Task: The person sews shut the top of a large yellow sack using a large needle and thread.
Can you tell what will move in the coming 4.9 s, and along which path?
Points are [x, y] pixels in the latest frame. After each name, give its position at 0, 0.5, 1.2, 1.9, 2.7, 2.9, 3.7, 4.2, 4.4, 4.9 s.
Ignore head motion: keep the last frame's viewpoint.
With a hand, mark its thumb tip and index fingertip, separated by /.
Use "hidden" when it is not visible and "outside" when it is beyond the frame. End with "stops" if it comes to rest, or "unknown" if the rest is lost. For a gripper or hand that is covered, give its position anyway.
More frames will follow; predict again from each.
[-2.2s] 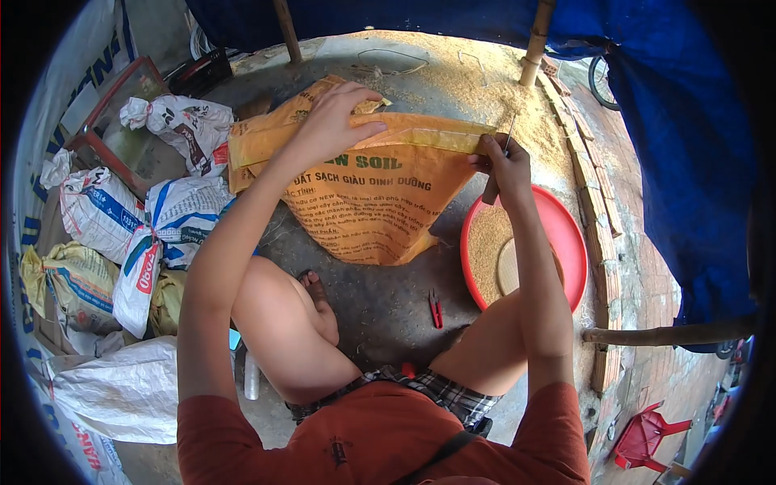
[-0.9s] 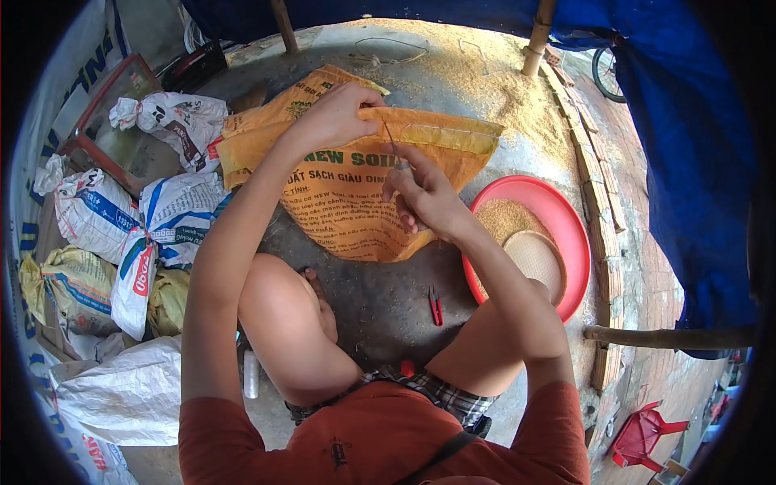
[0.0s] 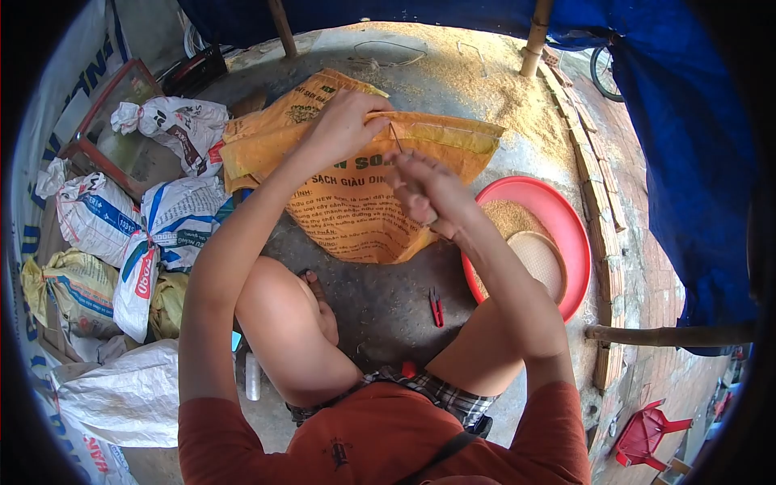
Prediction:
large needle with wooden handle: [411, 182] [422, 182] [420, 175] [418, 190] [411, 196] [416, 197] [410, 192] stops
right hand: [408, 154]/[390, 155] [416, 152]/[400, 154] [403, 162]/[398, 163] [400, 174]/[396, 175] [391, 193]/[389, 189] [396, 194]/[394, 188] [390, 189]/[388, 182] [403, 189]/[398, 181] [400, 183]/[395, 176] [405, 163]/[407, 150]

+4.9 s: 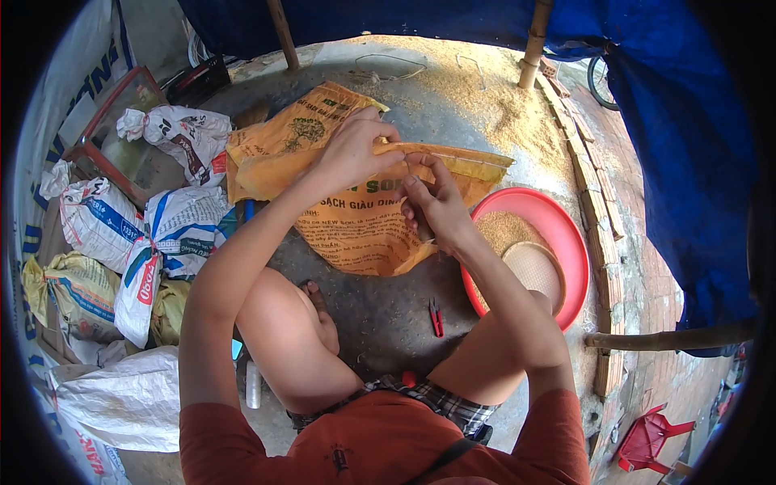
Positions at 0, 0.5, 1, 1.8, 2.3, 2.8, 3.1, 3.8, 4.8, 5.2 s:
large needle with wooden handle: [415, 202] [433, 188] [432, 186] [438, 191] [456, 195] [431, 189] [430, 191] [435, 201] [452, 200] [431, 185]
left hand: [400, 156]/[393, 141] [403, 139]/[396, 128] [409, 145]/[406, 132] [413, 144]/[412, 136] [412, 146]/[413, 133] [419, 142]/[406, 138] [422, 133]/[411, 132] [420, 143]/[410, 139] [399, 139]/[388, 134] [405, 141]/[399, 141]
right hand: [405, 176]/[407, 163] [433, 163]/[413, 143] [427, 178]/[419, 146] [439, 168]/[416, 151] [437, 168]/[422, 152] [423, 182]/[424, 150] [426, 173]/[421, 146] [427, 181]/[418, 154] [432, 175]/[415, 154] [422, 181]/[422, 154]

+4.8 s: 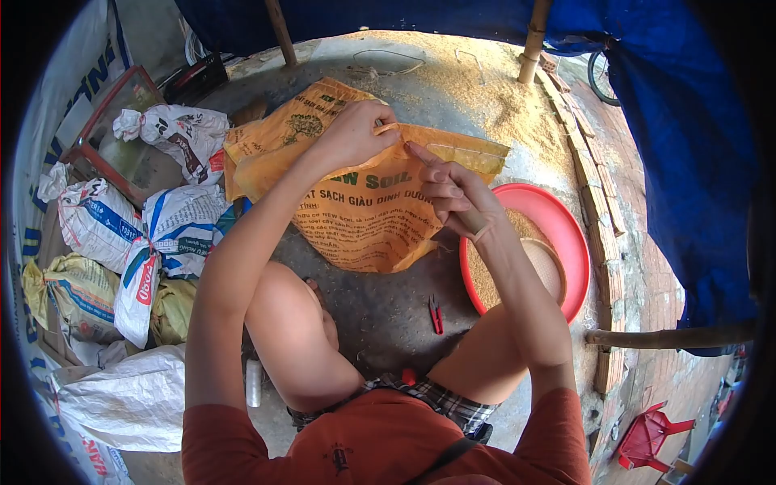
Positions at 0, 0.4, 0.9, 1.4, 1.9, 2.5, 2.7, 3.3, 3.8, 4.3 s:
large needle with wooden handle: [451, 198] [429, 182] [449, 171] [449, 170] [446, 172] [435, 178] [436, 178] [433, 181] [438, 184] [447, 196]
white sewing thread: hidden hidden [407, 131] [398, 129] [389, 126] [406, 137] [412, 141] [404, 142] [414, 149] [416, 157]
left hand: [396, 135]/[385, 130] [403, 137]/[397, 138] [400, 134]/[395, 130] [403, 146]/[393, 138] [398, 132]/[388, 134] [400, 137]/[387, 135] [400, 137]/[393, 134] [396, 130]/[390, 132] [393, 153]/[384, 155] [405, 159]/[403, 160]
right hand: [430, 171]/[413, 151] [420, 178]/[420, 150] [431, 163]/[436, 148] [436, 160]/[434, 147] [432, 162]/[434, 156] [413, 169]/[420, 171] [415, 171]/[425, 173] [412, 176]/[422, 175] [416, 176]/[428, 178] [420, 160]/[419, 173]

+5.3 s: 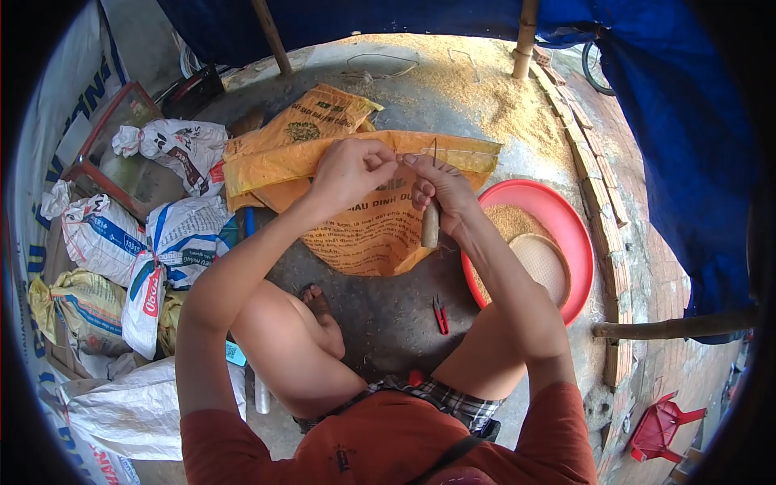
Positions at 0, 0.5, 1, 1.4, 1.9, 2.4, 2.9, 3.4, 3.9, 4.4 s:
large yellow printed sack: [366, 206] [362, 201] [357, 202] [356, 204] [359, 205] [355, 211] [348, 213] [348, 218] [349, 211] [347, 211]
large needle with wooden handle: [432, 206] [432, 204] [474, 186] [499, 166] [507, 190] [512, 199] [508, 201] [509, 200] [502, 191] [498, 195]
white sewing thread: [401, 156] [343, 142] [303, 184] [324, 181] [366, 171] [374, 175] stops
left hand: [394, 167]/[385, 166] [292, 142]/[299, 142] [225, 173]/[231, 180] [272, 185]/[265, 186] [379, 133]/[369, 128] [399, 120]/[380, 140] [298, 95]/[299, 114] [382, 163]/[372, 145] [357, 144]/[352, 142] [335, 146]/[333, 134]
right hand: [410, 157]/[405, 164] [406, 160]/[401, 167] [455, 138]/[448, 151] [477, 135]/[478, 131] [478, 152]/[480, 144] [478, 165]/[479, 159] [475, 160]/[477, 154] [476, 158]/[481, 153] [470, 151]/[473, 147] [467, 155]/[481, 135]

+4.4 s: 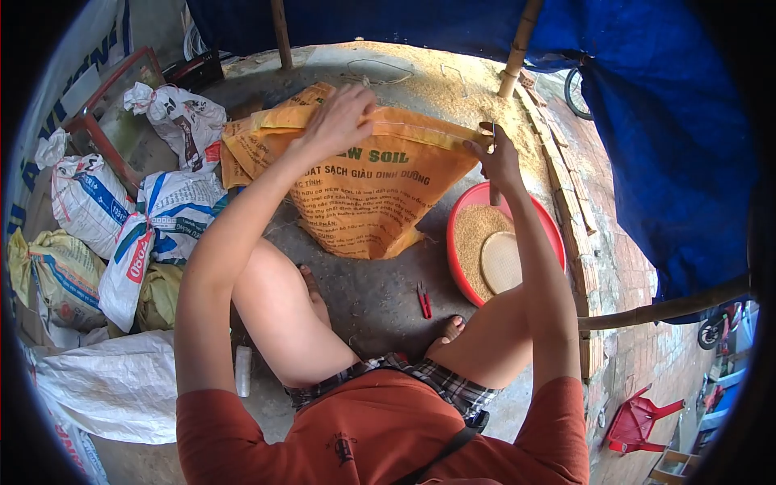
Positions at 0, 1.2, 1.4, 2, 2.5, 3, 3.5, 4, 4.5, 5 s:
large yellow printed sack: [366, 179] [369, 181] [369, 179] [376, 167] [386, 159] [384, 169] [386, 168] [377, 167] [383, 169] [374, 169]
large needle with wooden handle: [493, 178] [492, 160] [499, 165] [477, 173] [499, 156] [439, 123] [445, 123] [459, 138] [460, 139] [410, 162]
left hand: [367, 120]/[366, 110] [376, 119]/[367, 112] [373, 115]/[365, 107] [348, 110]/[343, 103] [361, 104]/[358, 97] [370, 126]/[364, 117] [309, 113]/[308, 110] [298, 106]/[303, 95] [398, 120]/[394, 105] [376, 117]/[373, 103]
right hand: [471, 143]/[482, 130] [466, 140]/[472, 133] [472, 140]/[477, 134] [465, 138]/[465, 145] [483, 126]/[481, 123] [419, 118]/[417, 111] [426, 120]/[429, 121] [426, 116]/[429, 120] [433, 108]/[442, 101] [403, 132]/[403, 121]

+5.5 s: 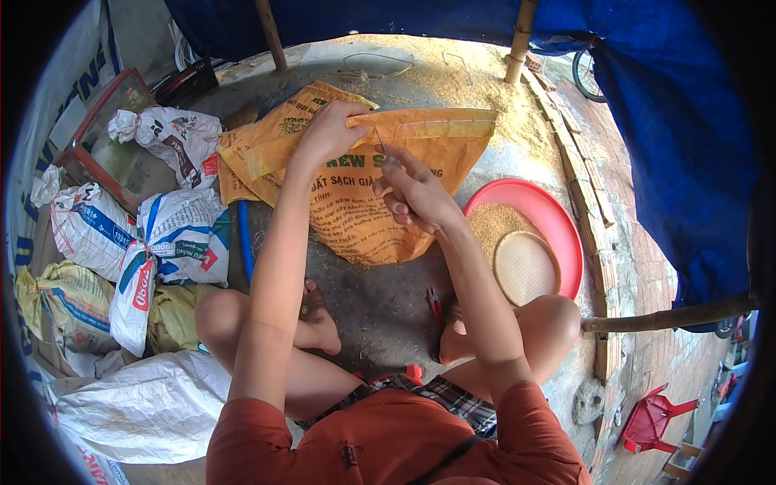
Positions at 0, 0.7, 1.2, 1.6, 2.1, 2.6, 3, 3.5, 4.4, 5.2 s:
large yellow printed sack: [364, 186] [368, 186] [377, 192] [374, 194] stops
large needle with wooden handle: [395, 177] [398, 174] [411, 170] [410, 171] [413, 179] [394, 200] [401, 199] [401, 198] [403, 200] [410, 186]
left hand: [363, 127]/[363, 111] [380, 129]/[375, 119] [386, 127]/[390, 121] [384, 127]/[389, 122] [399, 137]/[403, 128] [417, 102]/[415, 112] [392, 106]/[391, 137] [373, 132]/[375, 129] [373, 128]/[374, 125] [386, 133]/[387, 128]
right hand: [385, 164]/[377, 152] [390, 169]/[384, 163] [405, 167]/[392, 164] [407, 159]/[391, 160] [412, 150]/[404, 154] [382, 182]/[377, 180] [389, 183]/[383, 180] [392, 172]/[383, 170] [390, 175]/[383, 169] [395, 183]/[389, 176]

